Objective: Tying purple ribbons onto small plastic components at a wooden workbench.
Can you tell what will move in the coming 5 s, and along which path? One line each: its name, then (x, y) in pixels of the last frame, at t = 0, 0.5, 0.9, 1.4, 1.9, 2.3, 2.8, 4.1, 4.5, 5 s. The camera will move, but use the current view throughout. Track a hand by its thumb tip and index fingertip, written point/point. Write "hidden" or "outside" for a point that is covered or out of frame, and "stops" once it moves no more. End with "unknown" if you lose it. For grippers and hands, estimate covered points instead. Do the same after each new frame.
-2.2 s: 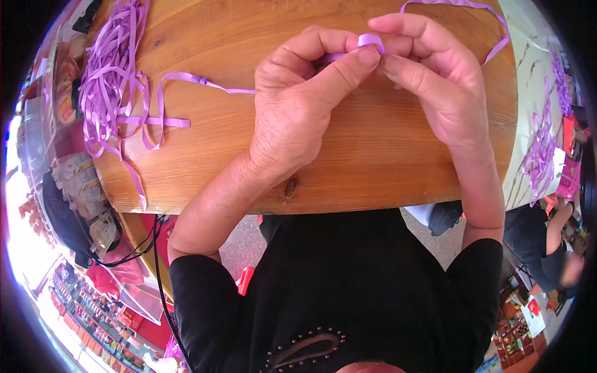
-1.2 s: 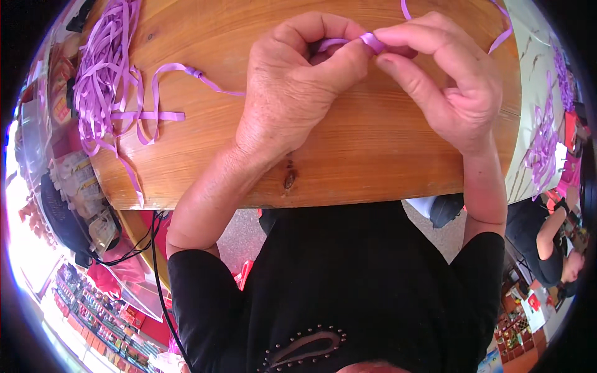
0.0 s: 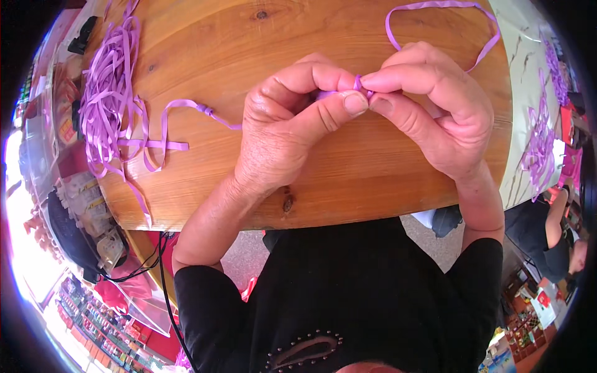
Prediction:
purple ribbon with plastic clasp: (231, 126) (233, 135) (227, 140) (221, 145) (214, 146) (230, 143) (257, 73) (258, 86) (322, 70) (314, 46)
left hand: (357, 102)/(356, 90) (364, 105)/(365, 89) (350, 95)/(350, 85) (341, 94)/(341, 88) (331, 91)/(329, 86) (351, 97)/(350, 92) (218, 118)/(215, 100) (136, 146)/(129, 137) (93, 178)/(89, 170) (63, 170)/(65, 159)
right hand: (382, 96)/(378, 81) (392, 93)/(385, 85) (392, 82)/(381, 54) (386, 97)/(386, 79) (385, 102)/(377, 56) (396, 91)/(396, 74) (518, 30)/(510, 15) (492, 85)/(492, 71) (540, 98)/(539, 84) (548, 91)/(542, 69)

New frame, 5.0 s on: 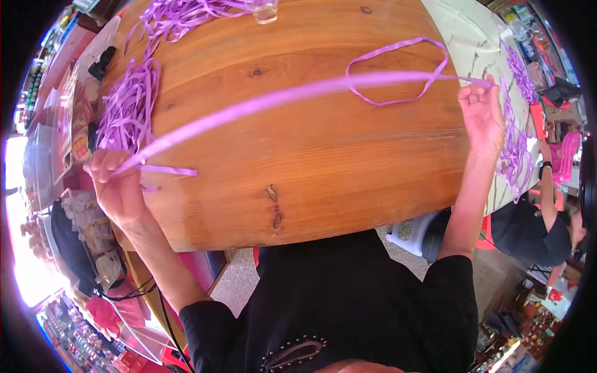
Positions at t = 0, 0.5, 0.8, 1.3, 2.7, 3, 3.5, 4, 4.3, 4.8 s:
purple ribbon with plastic clasp: (294, 93) (297, 161) (295, 161) (327, 141) (337, 151) (329, 147) (322, 148) (296, 160) (333, 164) (342, 154)
left hand: (87, 167)/(91, 157) (253, 112)/(263, 103) (288, 128)/(296, 120) (310, 145)/(313, 136) (324, 140)/(325, 124) (294, 122)/(302, 112) (273, 115)/(283, 106) (229, 100)/(249, 97) (317, 120)/(320, 108) (333, 128)/(330, 112)
right hand: (496, 94)/(489, 77) (403, 92)/(391, 63) (348, 121)/(341, 95) (346, 134)/(342, 116) (338, 130)/(333, 114) (346, 122)/(346, 98) (346, 139)/(343, 120) (379, 110)/(362, 85) (358, 111)/(355, 83) (355, 121)/(351, 107)

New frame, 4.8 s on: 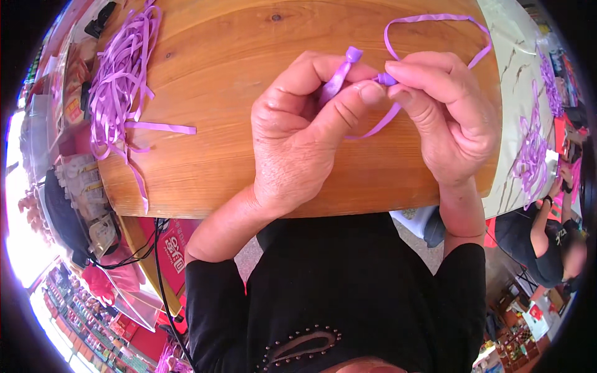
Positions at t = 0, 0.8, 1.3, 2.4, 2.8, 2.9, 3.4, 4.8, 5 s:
purple ribbon with plastic clasp: (378, 127) (369, 131) (354, 133) (373, 124) (373, 120) (373, 122) (373, 124) (378, 106) (379, 108)
left hand: (371, 92)/(368, 71) (368, 109)/(363, 72) (350, 93)/(359, 83) (360, 103)/(362, 94) (361, 103)/(361, 94) (362, 104)/(362, 95) (361, 105)/(366, 89) (370, 117)/(370, 108) (374, 116)/(373, 108)
right hand: (398, 88)/(397, 69) (392, 90)/(386, 56) (397, 93)/(392, 58) (394, 94)/(396, 73) (399, 92)/(404, 75) (394, 95)/(396, 77) (389, 97)/(387, 82) (386, 111)/(387, 91) (386, 127)/(388, 95)

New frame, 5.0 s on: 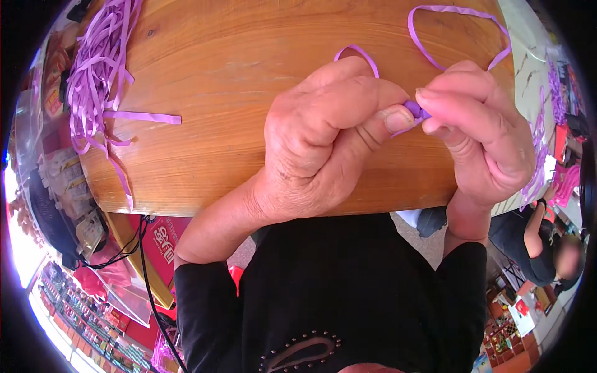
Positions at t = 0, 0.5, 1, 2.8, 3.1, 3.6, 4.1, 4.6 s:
purple ribbon with plastic clasp: (414, 111) (419, 123) (368, 65) (398, 144) (404, 143) (407, 139) (402, 145) (404, 165)
left hand: (403, 118)/(405, 109) (403, 130)/(409, 117) (388, 130)/(399, 108) (379, 121)/(395, 111) (380, 111)/(392, 103) (385, 92)/(385, 90) (379, 111)/(392, 97) (376, 139)/(390, 125)
right hand: (421, 135)/(428, 98) (428, 142)/(437, 110) (417, 138)/(420, 111) (417, 129)/(423, 101) (412, 118)/(413, 95) (407, 109)/(411, 43) (409, 120)/(420, 95) (411, 131)/(420, 135)

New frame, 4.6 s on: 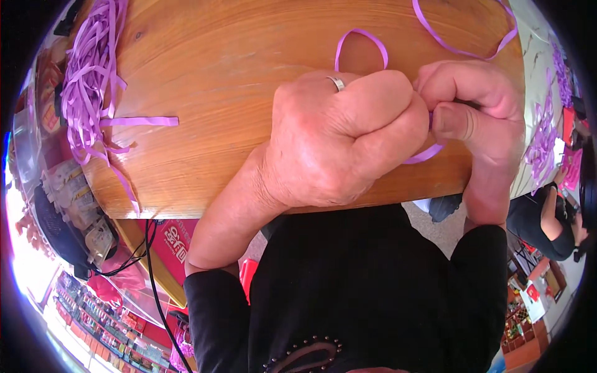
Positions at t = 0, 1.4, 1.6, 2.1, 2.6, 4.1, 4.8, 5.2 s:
purple ribbon with plastic clasp: (422, 156) (423, 130) (423, 97) (473, 33) (468, 17) (486, 25) stops
purple ribbon with plastic clasp: hidden hidden hidden hidden hidden (319, 148) (237, 76) (310, 46)
left hand: (394, 129)/(411, 115) (392, 65)/(395, 44) (384, 54)/(383, 17) (359, 47)/(364, 6) (247, 38)/(255, 23) (144, 117)/(136, 94) (429, 102)/(441, 78) (241, 47)/(239, 40)
right hand: (434, 122)/(442, 126) (434, 58)/(431, 45) (484, 35)/(475, 24) unknown

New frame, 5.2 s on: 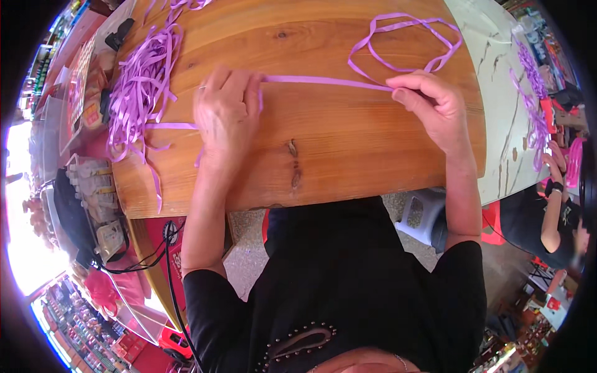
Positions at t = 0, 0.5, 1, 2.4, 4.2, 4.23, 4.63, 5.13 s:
purple ribbon with plastic clasp: (298, 79) (262, 92) (255, 89) (259, 94) (257, 93) (258, 93) (264, 96) (266, 97)
left hand: (260, 81)/(259, 78) (368, 89)/(369, 81) (356, 86)/(353, 85) (358, 89)/(357, 81) (353, 88)/(349, 82) (353, 88)/(349, 82) (355, 83)/(354, 79) (350, 79)/(351, 75)
right hand: (398, 94)/(390, 82) (389, 88)/(383, 71) (399, 89)/(393, 70) (372, 90)/(362, 68) (367, 85)/(366, 78) (367, 84)/(365, 78) (369, 82)/(365, 78) (372, 78)/(367, 64)

